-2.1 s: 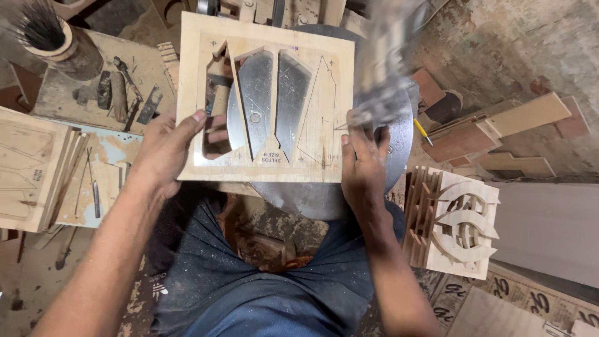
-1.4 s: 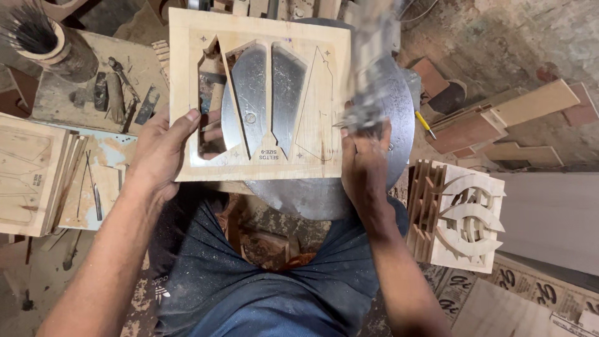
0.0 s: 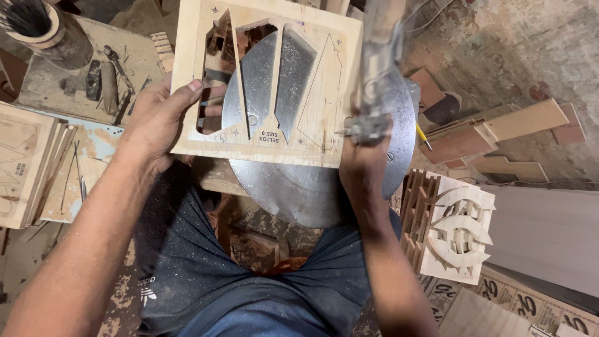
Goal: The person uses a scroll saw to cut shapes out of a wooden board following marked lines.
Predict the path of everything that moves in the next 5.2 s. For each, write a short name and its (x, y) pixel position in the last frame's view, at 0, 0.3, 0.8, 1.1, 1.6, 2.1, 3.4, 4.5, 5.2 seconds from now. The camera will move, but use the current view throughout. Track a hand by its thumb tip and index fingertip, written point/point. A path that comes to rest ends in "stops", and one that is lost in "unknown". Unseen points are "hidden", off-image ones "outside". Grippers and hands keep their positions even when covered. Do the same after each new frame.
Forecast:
wooden board with angular cutouts: (267, 81) (267, 76) (269, 76) (269, 74) (262, 81) (256, 87) (260, 154) (266, 157) (267, 164)
left hand: (198, 83)/(209, 79) (199, 79)/(209, 73) (200, 74)/(209, 66) (200, 77)/(210, 71) (193, 50)/outside (217, 22)/(201, 15) (204, 150)/(212, 148) (212, 162)/(219, 156) (212, 168)/(192, 127)
right hand: (350, 127)/(367, 100) (351, 123)/(366, 97) (350, 119)/(360, 101) (351, 119)/(377, 94) (353, 111)/(371, 86) (359, 108)/(378, 87) (361, 112)/(363, 100) (351, 131)/(360, 116) (354, 129)/(357, 117)

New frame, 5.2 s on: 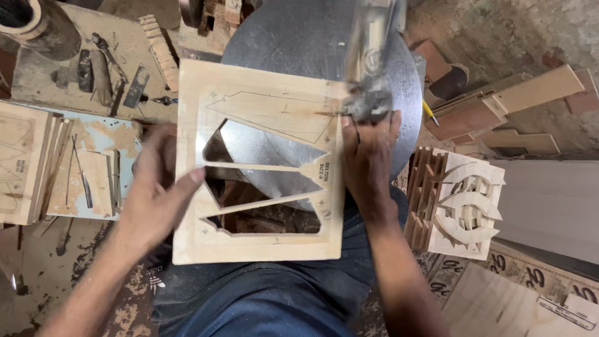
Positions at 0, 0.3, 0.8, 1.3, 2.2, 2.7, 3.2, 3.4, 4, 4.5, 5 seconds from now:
wooden board with angular cutouts: (259, 163) (277, 187) (282, 187) (289, 185) (291, 184) (290, 183) (293, 183) (293, 182) (296, 180) (301, 192) (296, 176)
left hand: (200, 172)/(177, 130) (305, 106)/(317, 75) (318, 101)/(333, 71) (320, 97)/(334, 68) (322, 94)/(333, 65) (326, 93)/(333, 62) (328, 88)/(335, 58) (327, 87)/(335, 57) (329, 83)/(334, 54) (326, 100)/(331, 62) (325, 77)/(329, 42)
right hand: (351, 120)/(354, 106) (343, 117)/(338, 111) (362, 218)/(375, 195) (378, 204)/(383, 185) (378, 199)/(383, 182) (378, 197)/(384, 180) (383, 195)/(387, 177) (383, 193)/(387, 175) (387, 190)/(390, 171) (383, 198)/(387, 182) (382, 181)/(386, 164)

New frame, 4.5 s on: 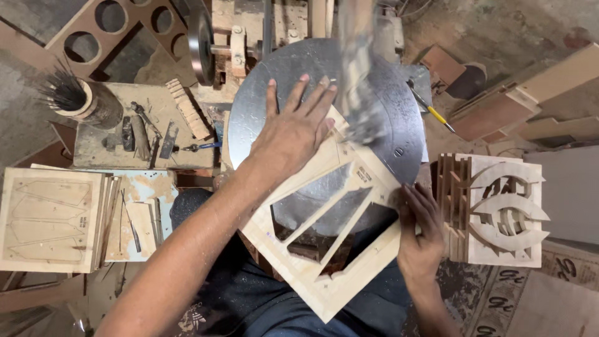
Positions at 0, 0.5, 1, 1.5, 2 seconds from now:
wooden board with angular cutouts: (323, 209) (317, 194) (320, 193) (342, 189) (365, 172)
left hand: (334, 122)/(334, 88) (330, 103)/(330, 71) (334, 120)/(342, 92) (333, 122)/(324, 97) (330, 128)/(315, 102)
right hand: (404, 206)/(406, 190) (400, 189)/(402, 172) (403, 184)/(403, 169) (395, 239)/(418, 214) (440, 192)/(454, 170)

